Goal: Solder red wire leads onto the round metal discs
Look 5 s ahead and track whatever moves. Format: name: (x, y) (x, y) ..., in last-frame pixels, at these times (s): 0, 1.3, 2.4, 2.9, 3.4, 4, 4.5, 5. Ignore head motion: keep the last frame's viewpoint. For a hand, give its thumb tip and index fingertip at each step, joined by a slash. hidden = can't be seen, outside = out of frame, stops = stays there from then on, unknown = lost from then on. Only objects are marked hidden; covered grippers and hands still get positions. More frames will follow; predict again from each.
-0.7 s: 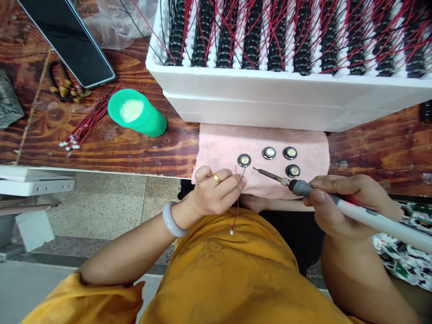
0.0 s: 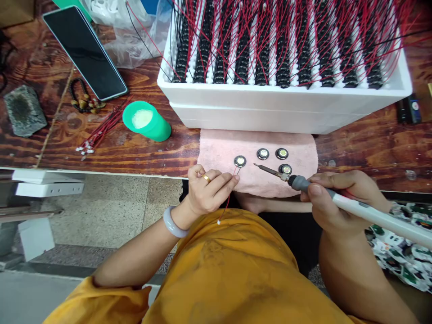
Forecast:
soldering iron with grey and white handle: (340, 201) (350, 208) hidden hidden (292, 216) (279, 206) (279, 205) hidden
red wire lead with white connector: (229, 193) (233, 176) (229, 170) stops
left hand: (227, 181)/(239, 179) (235, 184)/(231, 182) (225, 169)/(223, 172) (225, 167)/(223, 175) (224, 166)/(220, 173) (228, 167)/(222, 174) stops
right hand: (304, 185)/(314, 185) (318, 190)/(325, 192) unknown

